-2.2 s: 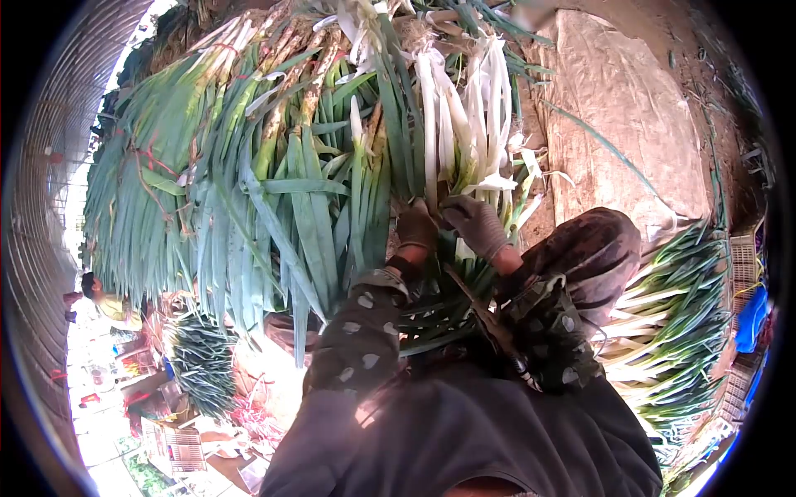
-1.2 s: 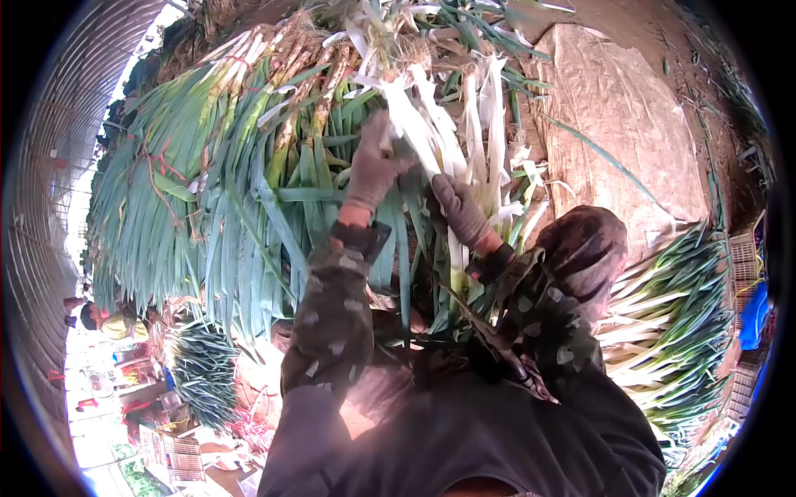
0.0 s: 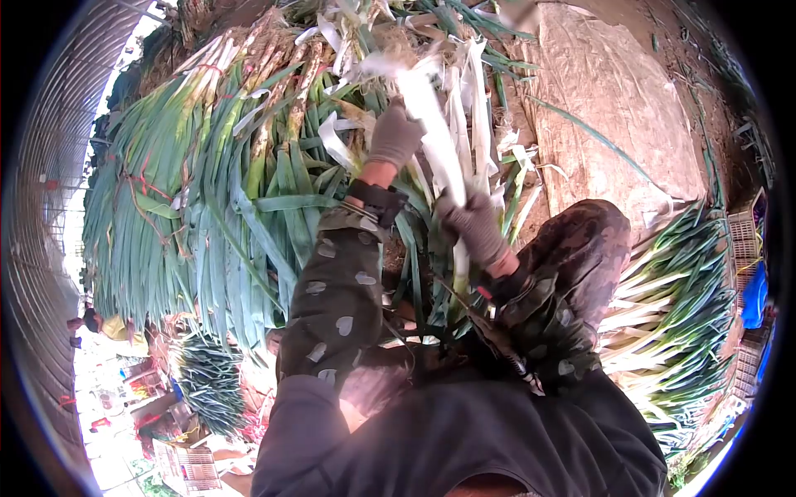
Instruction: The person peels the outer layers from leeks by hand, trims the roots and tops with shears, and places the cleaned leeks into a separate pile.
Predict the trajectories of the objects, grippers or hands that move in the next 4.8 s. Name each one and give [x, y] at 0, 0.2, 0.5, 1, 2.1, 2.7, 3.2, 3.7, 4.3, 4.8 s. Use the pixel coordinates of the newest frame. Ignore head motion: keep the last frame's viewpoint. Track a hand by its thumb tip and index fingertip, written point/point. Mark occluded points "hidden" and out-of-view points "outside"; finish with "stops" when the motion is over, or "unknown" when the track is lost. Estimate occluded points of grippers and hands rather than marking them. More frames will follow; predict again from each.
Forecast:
pair of white-stemmed leeks: [445, 168] [445, 166] [443, 168] [439, 176] [446, 191] [463, 185] [412, 212] [406, 226] [409, 183] [390, 179]
left hand: [425, 124]/[413, 114] [411, 137]/[409, 126] [418, 152]/[412, 138] [380, 129]/[375, 125] [299, 94]/[300, 81] [304, 192]/[278, 148] [327, 197]/[337, 178] [258, 203]/[262, 190] [289, 193]/[284, 174] [282, 259]/[237, 212]
right hand: [438, 198]/[438, 191] [456, 164]/[459, 164] [437, 178]/[434, 166] [429, 202]/[426, 182] [434, 215]/[427, 202] [448, 185]/[445, 174] [387, 233]/[389, 215] [445, 171]/[452, 148] [375, 202]/[379, 198] [358, 209]/[359, 189]

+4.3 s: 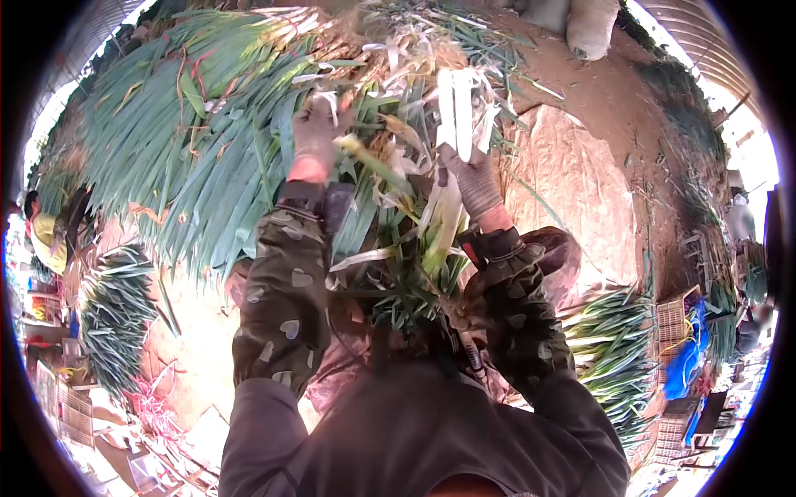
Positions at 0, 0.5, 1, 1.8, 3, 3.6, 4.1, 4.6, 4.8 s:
pair of white-stemmed leeks: [455, 155] [443, 149] [453, 138] [445, 82] [684, 337] [595, 355] hidden hidden hidden
slender white-stemmed leek: hidden hidden hidden hidden [451, 196] [455, 181] [467, 185] [502, 190] [506, 194]
left hand: [353, 131]/[359, 116] [411, 128]/[404, 86] [328, 59]/[311, 32] [464, 173]/[427, 102] [438, 179]/[434, 158] [466, 159]/[455, 143] [455, 156]/[452, 153] [450, 161]/[449, 113] [493, 214]/[494, 197]
right hand: [441, 149]/[436, 154] [422, 153]/[423, 144] [431, 145]/[434, 151] [416, 64]/[420, 68] [631, 386]/[637, 393] [622, 348]/[621, 350] [455, 185]/[454, 183] [524, 160]/[509, 167] [527, 158]/[508, 164]

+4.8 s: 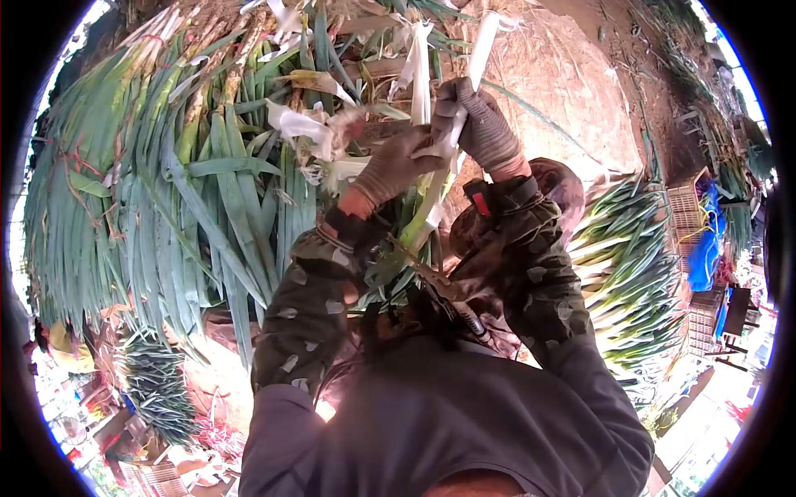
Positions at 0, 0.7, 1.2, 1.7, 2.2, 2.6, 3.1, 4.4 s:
slender white-stemmed leek: [453, 137] [453, 161] [449, 152] [433, 150] [437, 151] [439, 155] [434, 178] [476, 170]
thick leek with bushy roots: [420, 99] [420, 99] [421, 96] [426, 108] [449, 91] [497, 107] [501, 130] [528, 161]
left hand: [443, 167]/[441, 140] [347, 105]/[328, 77] [421, 119]/[410, 106] [421, 153]/[400, 129] [412, 86]/[394, 73] [398, 95]/[390, 67] [408, 125]/[415, 93] [264, 63]/[273, 28]
right hand: [468, 81]/[443, 94] [446, 106]/[447, 109] [436, 108]/[433, 108] [410, 113]/[413, 107] [417, 116]/[412, 121] [409, 127]/[402, 115] [395, 143]/[389, 126] [461, 134]/[442, 140]

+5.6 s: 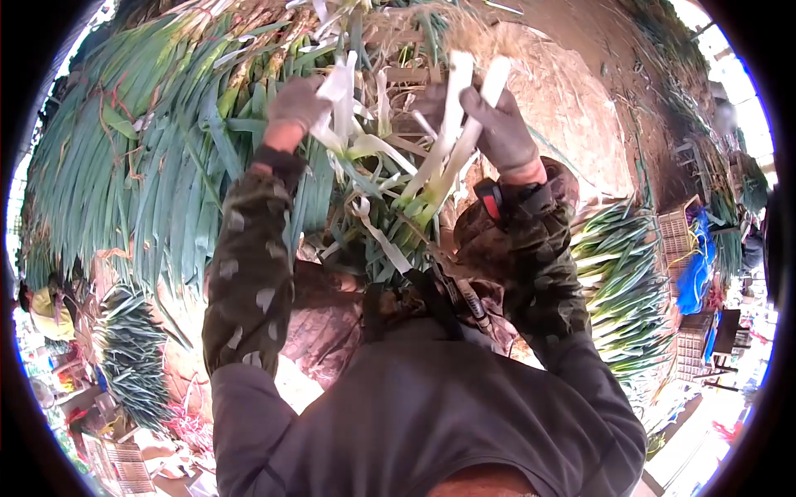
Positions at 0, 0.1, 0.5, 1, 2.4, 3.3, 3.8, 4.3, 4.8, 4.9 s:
slender white-stemmed leek: [466, 143] [463, 137] [460, 123] [482, 96] [452, 79] [414, 124] [444, 92] [444, 87] [537, 100] [566, 102]
thick leek with bushy roots: [445, 137] [447, 125] [431, 116] [429, 80] [432, 59] [400, 117] [437, 83] [418, 88] [524, 101] [555, 101]
left hand: [330, 94]/[320, 75] [365, 119]/[352, 79] [445, 143]/[447, 132] [405, 171]/[403, 149] [464, 110]/[457, 121] outside [436, 146]/[404, 75] [454, 158]/[449, 155] [501, 161]/[503, 142] [521, 141]/[523, 128]
right hand: [464, 94]/[439, 88] [460, 81]/[442, 80] [441, 73]/[429, 64] outside outside/[437, 4] [375, 85]/[381, 69] [437, 25]/[441, 44] [471, 5]/outside [608, 89]/[590, 48] [656, 82]/[647, 62]

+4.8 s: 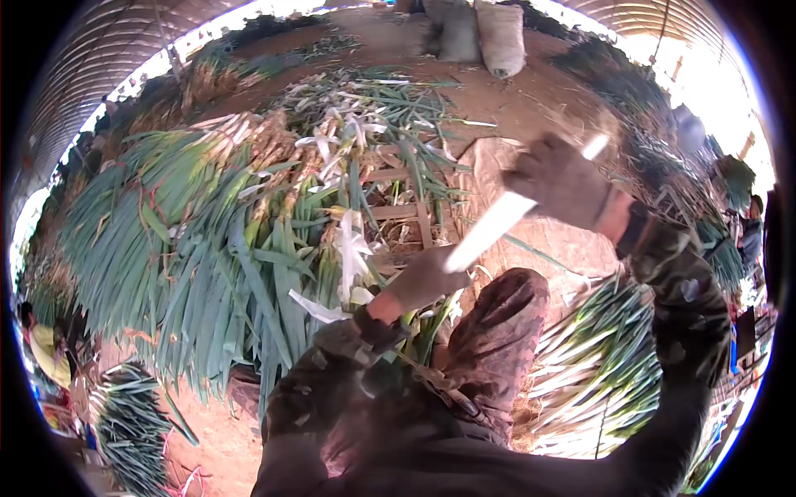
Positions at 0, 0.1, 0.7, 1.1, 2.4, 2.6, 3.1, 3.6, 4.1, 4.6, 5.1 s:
slender white-stemmed leek: [504, 217] [529, 211] [587, 417] hidden hidden hidden hidden hidden hidden hidden hidden
thick leek with bushy roots: [493, 221] [519, 214] [585, 425] hidden hidden hidden hidden hidden hidden hidden hidden
leek with loose dirty skin: hidden hidden hidden hidden [443, 249] [446, 253] [459, 106] [366, 267] [374, 262] [381, 266] [412, 226]
left hand: [464, 280]/[465, 266] [474, 263]/[476, 252] [367, 287]/[329, 257] [384, 254]/[359, 234] [385, 385]/[383, 379] [391, 374]/[389, 359] [396, 347]/[394, 340] [306, 346]/[300, 332] [355, 332]/[356, 326] [365, 336]/[364, 327] [359, 385]/[359, 365]
right hand: [534, 202]/[512, 177] [578, 174]/[566, 162] [585, 429]/[580, 435] [573, 367]/[583, 366] [426, 269]/[434, 274] [432, 258]/[436, 257] [439, 98]/[441, 88] [357, 294]/[341, 289] [403, 338]/[396, 331] [379, 259]/[380, 267] [414, 185]/[404, 197]

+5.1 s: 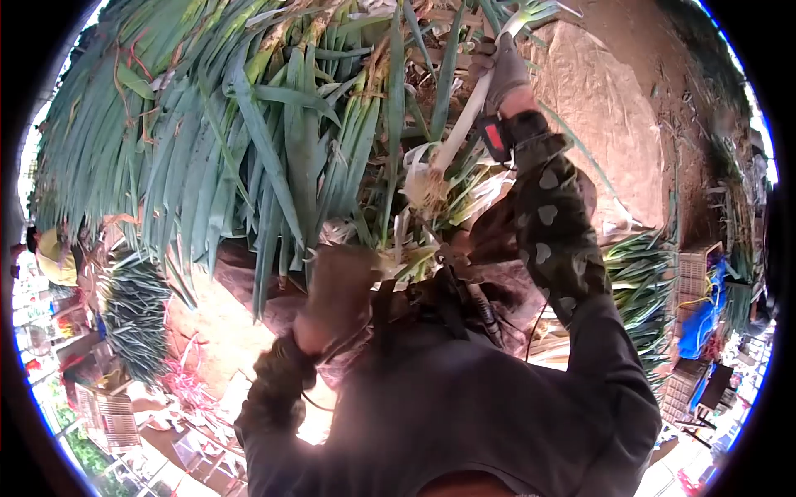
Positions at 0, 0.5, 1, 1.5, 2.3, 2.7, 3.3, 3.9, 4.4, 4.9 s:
leek with loose dirty skin: [485, 84] [502, 69] [618, 123] [581, 380] hidden hidden hidden hidden hidden hidden
bunch of leek leaves and peelings: [429, 224] [429, 224] [429, 224] [430, 193] [434, 206] [427, 205] [410, 228] [422, 201] [472, 192] hidden
left hand: [375, 282]/[379, 256] [438, 248]/[432, 245] [399, 160]/[390, 146] [415, 185]/[394, 166] [408, 214]/[401, 209] [391, 210]/[381, 190] [383, 194]/[355, 178] [427, 212]/[407, 192] [428, 235]/[416, 201] unknown
right hand: [503, 34]/[486, 45] [526, 38]/[496, 46] [620, 101]/[605, 88] [592, 379]/[587, 385] [475, 187]/[473, 174] [462, 194]/[469, 202] [431, 215]/[439, 235] [423, 195]/[418, 207] [536, 176]/[525, 182] unknown

